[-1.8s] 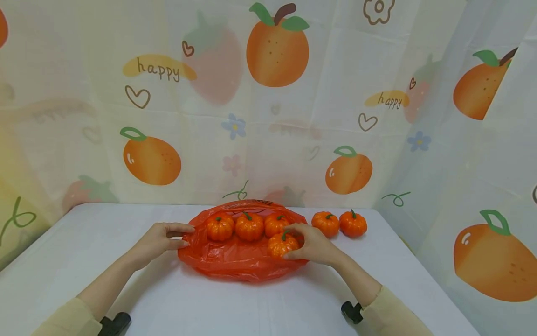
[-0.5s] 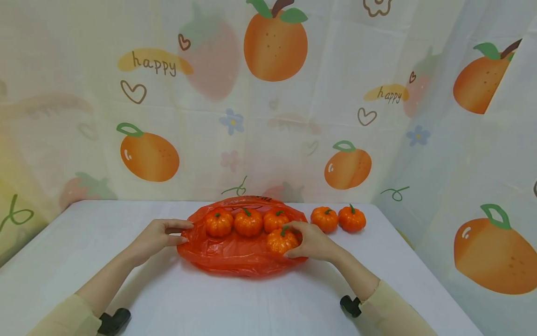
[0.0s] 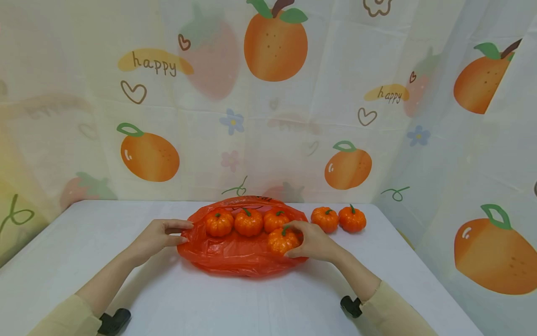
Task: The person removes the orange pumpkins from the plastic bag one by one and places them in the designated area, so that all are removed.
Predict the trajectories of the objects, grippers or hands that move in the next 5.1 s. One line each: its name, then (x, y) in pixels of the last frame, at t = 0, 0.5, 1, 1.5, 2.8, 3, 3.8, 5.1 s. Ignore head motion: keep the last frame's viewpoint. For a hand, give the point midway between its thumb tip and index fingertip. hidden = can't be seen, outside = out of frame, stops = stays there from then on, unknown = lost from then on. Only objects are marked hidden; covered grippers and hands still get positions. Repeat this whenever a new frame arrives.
small orange pumpkin: (283, 242) (281, 241) (282, 238) (284, 231) (298, 219) (301, 218) (322, 208) (358, 200)
right hand: (279, 241) (279, 238) (280, 234) (283, 227) (297, 216) (300, 216) (323, 207) (357, 197)

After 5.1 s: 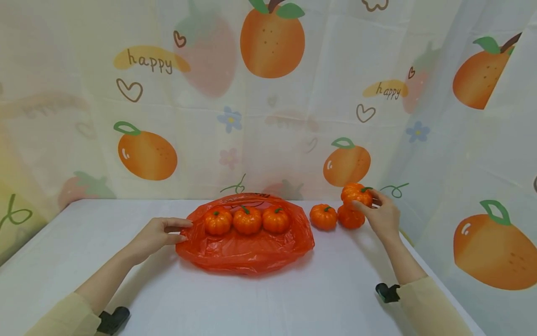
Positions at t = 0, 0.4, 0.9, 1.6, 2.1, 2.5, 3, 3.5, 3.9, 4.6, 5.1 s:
small orange pumpkin: (357, 197) (366, 199) (375, 203) (380, 207) (380, 212) (379, 216) stops
right hand: (356, 194) (365, 197) (374, 199) (379, 205) (379, 210) (379, 214) (377, 216) (378, 218) (380, 211) (374, 201) (365, 193)

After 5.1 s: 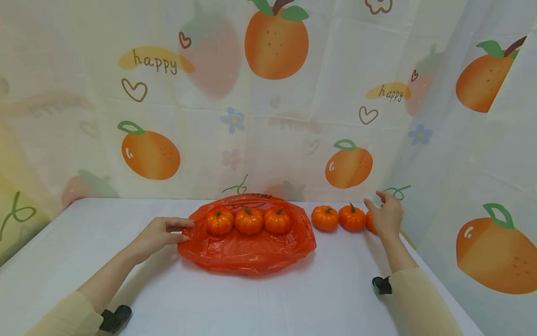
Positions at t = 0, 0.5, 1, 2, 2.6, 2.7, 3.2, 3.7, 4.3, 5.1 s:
right hand: (366, 195) (346, 189) (319, 188) (267, 205) (240, 214) (237, 215) (224, 211) (216, 212) (214, 213) (213, 215)

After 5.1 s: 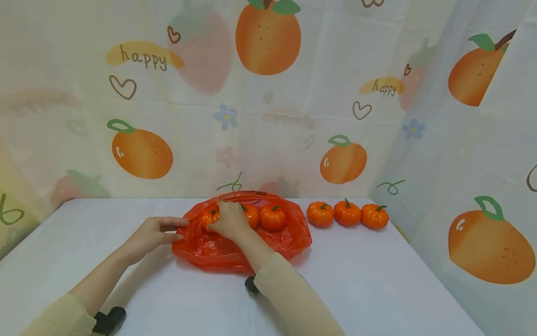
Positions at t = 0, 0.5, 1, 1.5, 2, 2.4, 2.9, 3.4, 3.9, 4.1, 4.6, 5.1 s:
small orange pumpkin: (214, 219) (214, 220) (213, 221) (214, 220) (216, 219) (218, 218) (223, 216) (232, 214) (245, 212) (250, 212) (265, 213) (281, 214)
right hand: (207, 214) (208, 216) (209, 216) (211, 216) (214, 215) (216, 215) (221, 214) (229, 212) (242, 209) (248, 210) (263, 212) (279, 211)

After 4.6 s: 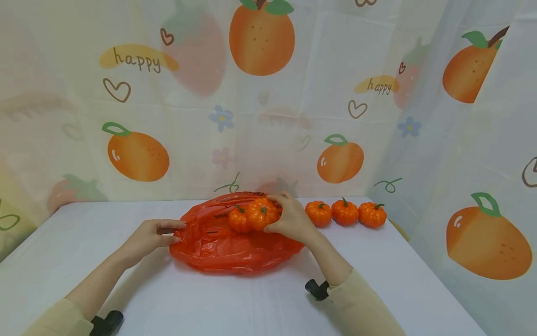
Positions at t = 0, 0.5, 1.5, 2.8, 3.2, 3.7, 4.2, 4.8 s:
small orange pumpkin: (263, 214) (278, 214) (304, 218) (327, 227) (329, 234) (329, 240) stops
right hand: (260, 212) (276, 212) (303, 217) (325, 226) (328, 231) (329, 236) stops

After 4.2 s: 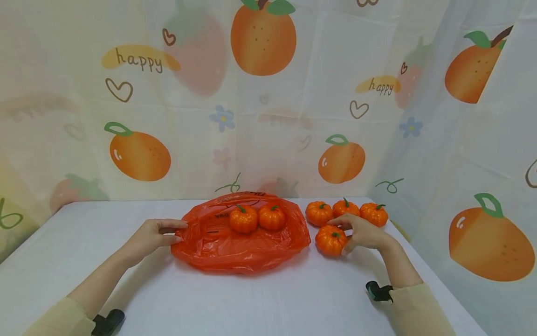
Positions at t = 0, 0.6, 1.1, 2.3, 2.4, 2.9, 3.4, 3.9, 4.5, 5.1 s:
right hand: (330, 238) (328, 238) (328, 237) (335, 225) (334, 221) (325, 209) (311, 205) (296, 206) (277, 210) (256, 212)

